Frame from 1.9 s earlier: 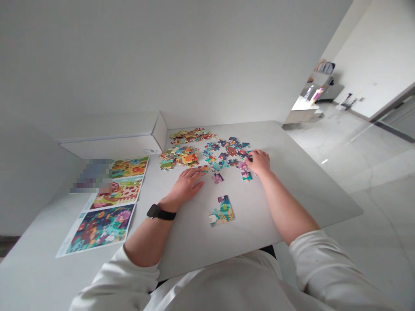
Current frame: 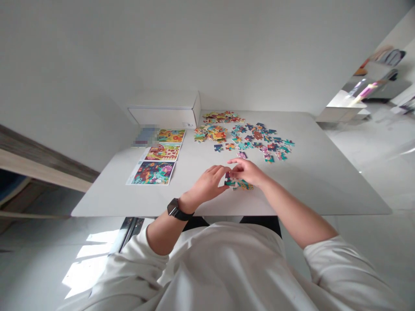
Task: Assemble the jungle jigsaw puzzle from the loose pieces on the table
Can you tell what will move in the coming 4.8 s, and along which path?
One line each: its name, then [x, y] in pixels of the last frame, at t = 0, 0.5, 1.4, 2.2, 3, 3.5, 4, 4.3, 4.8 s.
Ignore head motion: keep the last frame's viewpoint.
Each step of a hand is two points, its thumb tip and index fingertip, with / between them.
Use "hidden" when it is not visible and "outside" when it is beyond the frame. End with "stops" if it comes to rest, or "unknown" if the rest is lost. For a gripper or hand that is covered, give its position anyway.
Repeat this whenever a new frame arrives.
left hand: [229, 185]/[232, 174] [225, 191]/[228, 184] [226, 192]/[234, 189] [235, 190]/[241, 189] [218, 155]/[219, 156] stops
right hand: [227, 176]/[226, 165] [251, 173]/[246, 171] [251, 186]/[243, 185] [254, 188]/[249, 186] [249, 174]/[246, 169] [246, 181]/[241, 179] [245, 169]/[240, 167] [247, 162]/[241, 159] [243, 164]/[237, 162]

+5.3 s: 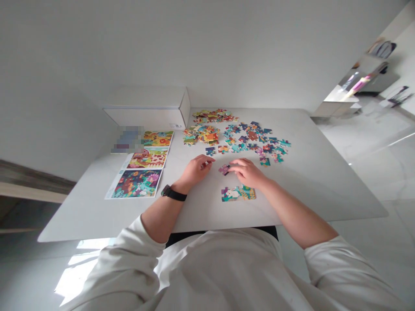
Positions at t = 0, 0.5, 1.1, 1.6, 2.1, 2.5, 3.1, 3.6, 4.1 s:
pink and dark purple jigsaw edge piece: [225, 170] [225, 171] [234, 163] [245, 166] stops
left hand: [210, 164]/[214, 162] [222, 173]/[221, 169] [234, 166]/[227, 166] [236, 169]/[237, 165] [240, 176]/[245, 172] [239, 175]/[245, 172] [236, 167]/[241, 164] stops
right hand: [237, 170]/[228, 171] [232, 172]/[228, 168] [237, 160]/[237, 159] [246, 163]/[244, 161] [245, 169]/[241, 169] [263, 159]/[259, 156] [264, 161]/[262, 156] [267, 159]/[265, 156] [267, 157]/[266, 151]

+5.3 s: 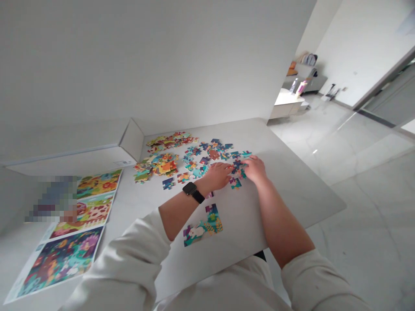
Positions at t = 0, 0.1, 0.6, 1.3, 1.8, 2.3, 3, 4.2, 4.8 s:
dark blue jigsaw corner piece: hidden hidden hidden hidden [230, 144] [215, 150] [193, 189] [205, 183] [205, 185]
left hand: [229, 176]/[234, 170] [228, 174]/[233, 169] [231, 160]/[232, 157] [226, 150]/[226, 146] [228, 147]/[228, 143] [213, 154]/[212, 145] [195, 182]/[188, 178] [205, 196]/[207, 188] [205, 196]/[207, 190]
right hand: [248, 166]/[241, 162] [249, 166]/[243, 163] [247, 165]/[243, 160] [248, 161]/[244, 156] [250, 158]/[246, 153] [249, 157]/[244, 153] [197, 186]/[194, 179] [209, 182]/[206, 178] [210, 186]/[207, 184]

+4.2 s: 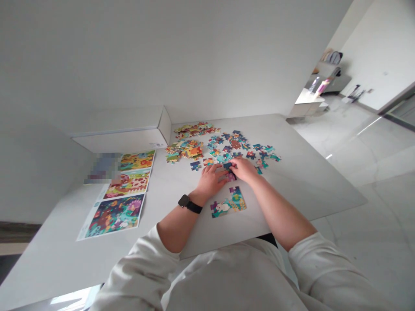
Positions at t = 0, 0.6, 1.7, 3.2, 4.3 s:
blue leafy jigsaw edge piece: hidden hidden hidden [257, 148] [251, 130]
left hand: [227, 179]/[229, 173] [227, 179]/[229, 174] [219, 172]/[222, 167] [212, 166]/[216, 161] [212, 164]/[212, 156]
right hand: [231, 168]/[228, 164] [231, 171]/[228, 169] [234, 165]/[231, 162] [259, 151]/[255, 147] [249, 131]/[252, 127]

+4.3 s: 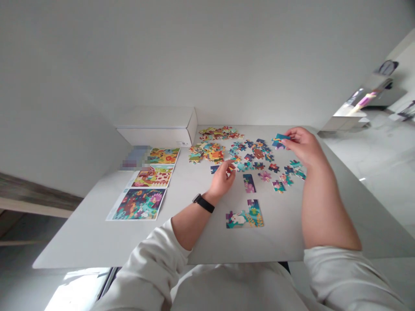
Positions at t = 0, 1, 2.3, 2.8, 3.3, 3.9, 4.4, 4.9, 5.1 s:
blue leafy jigsaw edge piece: [280, 142] [242, 175] [241, 178] stops
left hand: [233, 171]/[234, 163] [242, 181]/[245, 173] [239, 183]/[242, 178] [238, 181]/[240, 175] [236, 180]/[236, 176] [213, 164]/[214, 156] [214, 170]/[216, 165] [218, 174]/[220, 171] [220, 174]/[224, 170]
right hand: [278, 143]/[281, 139] [244, 170]/[244, 168] [247, 175]/[244, 175] [244, 177]/[244, 174] [244, 177]/[243, 173] [275, 158]/[274, 150] [256, 168]/[252, 165] [247, 174]/[244, 168] [254, 168]/[252, 162]

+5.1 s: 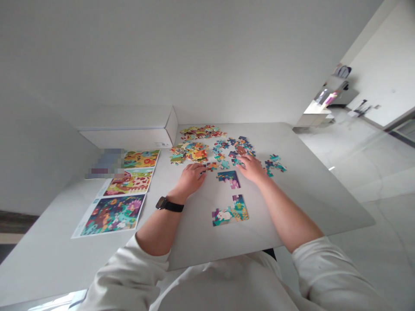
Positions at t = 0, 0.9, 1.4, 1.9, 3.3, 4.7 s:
dark teal jigsaw edge piece: hidden [256, 154] [257, 152] [227, 165] [215, 177] [217, 175]
left hand: [204, 174]/[208, 170] [206, 175]/[213, 170] [205, 172]/[210, 163] [212, 172]/[211, 158] [213, 182]/[217, 178] [230, 197]/[235, 191]
right hand: [238, 165]/[236, 159] [259, 156]/[255, 150] [258, 157]/[253, 152] [227, 165]/[230, 165] [230, 171]/[227, 167] [233, 177]/[229, 173]

